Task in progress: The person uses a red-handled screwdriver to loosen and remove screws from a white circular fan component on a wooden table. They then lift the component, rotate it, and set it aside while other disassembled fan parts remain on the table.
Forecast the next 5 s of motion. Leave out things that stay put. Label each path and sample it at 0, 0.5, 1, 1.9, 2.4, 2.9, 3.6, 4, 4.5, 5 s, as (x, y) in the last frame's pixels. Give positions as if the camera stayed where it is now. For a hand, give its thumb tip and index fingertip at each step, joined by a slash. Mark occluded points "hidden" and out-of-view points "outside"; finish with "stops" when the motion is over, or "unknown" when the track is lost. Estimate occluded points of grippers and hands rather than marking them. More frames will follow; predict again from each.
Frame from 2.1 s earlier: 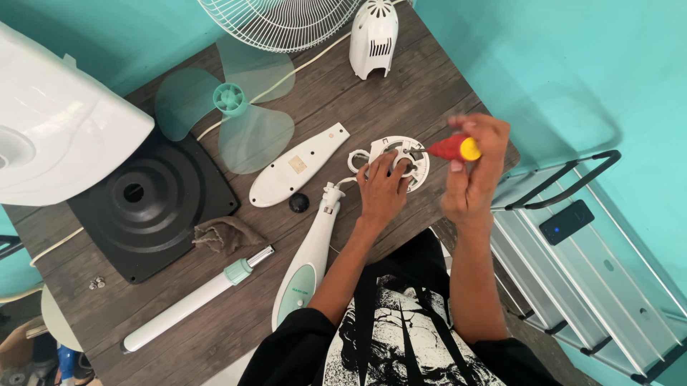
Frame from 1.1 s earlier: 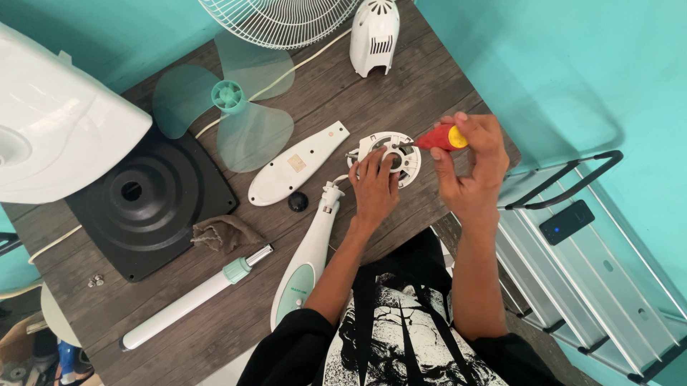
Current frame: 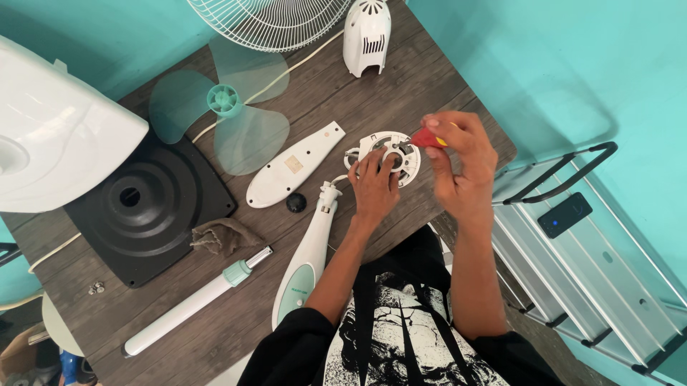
red-handled screwdriver: (423, 138) (414, 135) (408, 131) (394, 143) (384, 135) (382, 128) (393, 116) (482, 98) (467, 131) (451, 122)
fan motor with round white faceplate: (390, 159) (387, 158) (387, 158) (378, 158) (382, 161) (381, 160) (378, 154) (380, 152) (377, 143) (369, 140)
left hand: (395, 176)/(393, 157) (394, 176)/(393, 156) (394, 175)/(393, 156) (383, 174)/(378, 154) (390, 179)/(387, 159) (390, 177)/(386, 157) (389, 168)/(378, 149) (384, 183)/(370, 141) (397, 170)/(364, 137) (390, 163)/(355, 141)
right hand: (426, 140)/(434, 121) (413, 135)/(428, 117) (413, 126)/(429, 112) (409, 135)/(419, 105) (402, 126)/(417, 102) (397, 120)/(412, 98) (417, 114)/(436, 89) (541, 109)/(579, 100) (510, 153)/(510, 155) (479, 144)/(483, 149)

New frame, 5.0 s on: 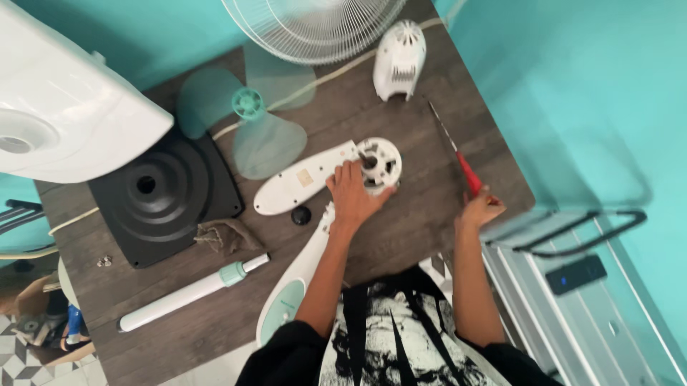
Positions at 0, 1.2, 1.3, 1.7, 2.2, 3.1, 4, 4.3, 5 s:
red-handled screwdriver: (460, 159) (440, 167) stops
fan motor with round white faceplate: (376, 164) (382, 173) (382, 173) (367, 177) (356, 179) (341, 187) (369, 169) (378, 168) (396, 169)
white vented motor cover: (399, 61) (399, 61) (399, 61) (384, 66) (421, 91) (416, 159) (414, 164) (413, 162) (407, 178)
white and mint fan control column: (295, 284) (295, 284) (295, 284) (295, 284) (295, 284) (299, 327) (310, 308) stops
left hand: (392, 190)/(362, 163) (405, 199)/(374, 169) (403, 197)/(375, 170) (389, 194)/(358, 175) (376, 193)/(341, 180) (349, 197)/(316, 189) (394, 183)/(352, 169) (405, 187)/(366, 169) (415, 195)/(393, 167)
right hand: (488, 182)/(491, 187) (402, 93)/(432, 73) (390, 84)/(422, 52) (376, 75)/(403, 33) (436, 97)/(474, 74) (449, 169)/(433, 156) (432, 176)/(412, 161) (409, 175)/(401, 165) (387, 198)/(412, 156)

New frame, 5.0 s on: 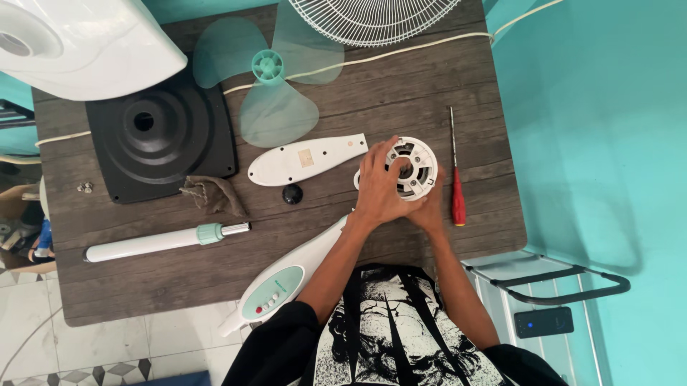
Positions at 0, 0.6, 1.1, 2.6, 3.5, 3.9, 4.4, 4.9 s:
fan motor with round white faceplate: (409, 168) (411, 164) (417, 161) (411, 156) (418, 156) stops
left hand: (420, 198)/(407, 165) (419, 196)/(410, 159) (419, 194)/(418, 154) (401, 201)/(397, 150) (405, 196)/(398, 159) (408, 193)/(400, 158) stops
right hand: (390, 194)/(427, 161) (390, 191)/(428, 159) (392, 189)/(433, 158) (390, 193)/(436, 150) (394, 190)/(441, 153) stops

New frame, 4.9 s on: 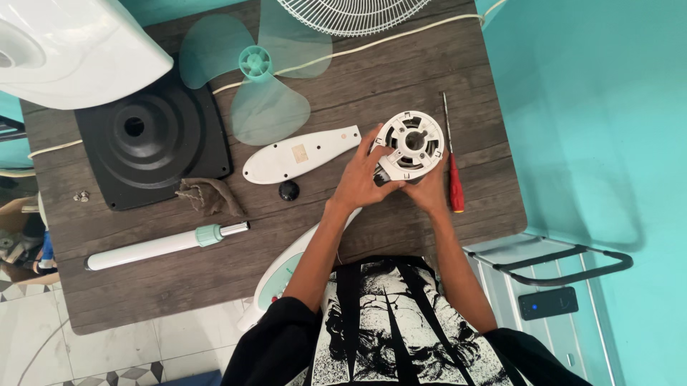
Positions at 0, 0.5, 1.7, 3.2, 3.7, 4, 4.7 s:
left hand: (404, 185)/(392, 152) (402, 187)/(385, 150) (396, 185)/(379, 144) (415, 180)/(398, 136) (418, 183)/(416, 130) (417, 187)/(422, 134) (427, 183)/(430, 135)
right hand: (391, 183)/(434, 142) (408, 188)/(430, 139) (438, 168)/(435, 147) (435, 160)/(425, 143) (447, 160)/(432, 143) (440, 162)/(433, 138) (445, 160)/(438, 137)

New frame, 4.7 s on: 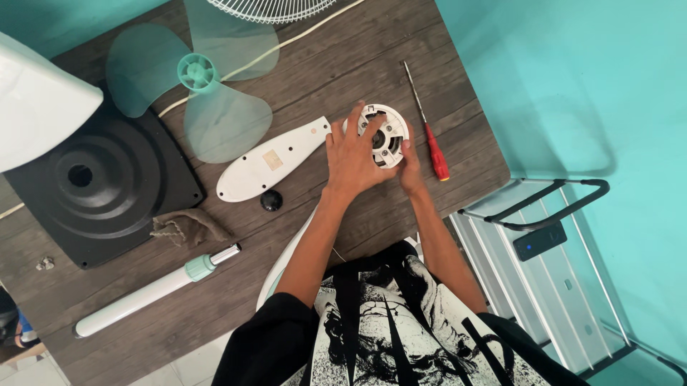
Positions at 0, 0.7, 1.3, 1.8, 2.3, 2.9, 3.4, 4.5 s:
fan motor with round white faceplate: (380, 136) (384, 141) (379, 141) (379, 143) (390, 139) (400, 118) (407, 119) (405, 123)
white and mint fan control column: (280, 266) (315, 267) (310, 264) (310, 264) (310, 264) (286, 267) stops
left hand: (393, 168)/(383, 120) (393, 165)/(386, 122) (370, 190)/(377, 120) (372, 189)/(376, 119) (379, 181)/(370, 114) (390, 152)/(364, 112) (393, 152)/(369, 109) (387, 154)/(367, 113)
right hand: (407, 140)/(396, 117) (409, 148)/(400, 124) (401, 150)/(401, 127) (383, 173)/(400, 136) (392, 169)/(408, 127) (403, 146)/(420, 124) (408, 146)/(420, 127) (407, 149)/(425, 131)

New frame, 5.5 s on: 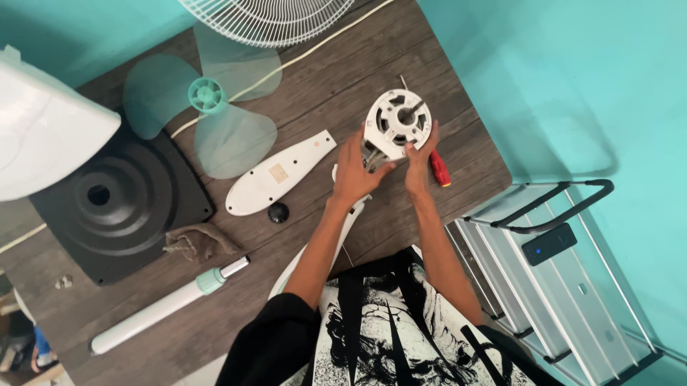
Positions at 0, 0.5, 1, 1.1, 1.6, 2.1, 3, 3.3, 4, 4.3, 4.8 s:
fan motor with round white faceplate: (400, 122) (401, 118) (382, 118) (384, 116) (409, 119) (400, 112) (378, 129) (372, 128) (372, 132) (373, 135) (368, 143)
white and mint fan control column: (289, 270) (289, 270) (289, 270) (289, 270) (289, 270) (289, 270) (293, 270) (282, 276) (326, 246) stops
left hand: (397, 166)/(363, 122) (401, 156)/(367, 119) (392, 154)/(356, 130) (394, 153)/(356, 129) (410, 154)/(374, 120) (403, 147)/(365, 114) (371, 163)/(349, 133) (373, 165)/(345, 131) (387, 162)/(381, 113) (395, 163)/(388, 115) (391, 164)/(380, 125)
right hand: (408, 145)/(432, 123) (416, 142)/(432, 120) (403, 138)/(417, 113) (402, 140)/(416, 115) (424, 143)/(414, 126) (419, 138)/(395, 128) (405, 136)/(407, 122) (400, 133)/(396, 123) (394, 144)/(395, 126) (393, 145)/(392, 126) (389, 149)/(385, 127)

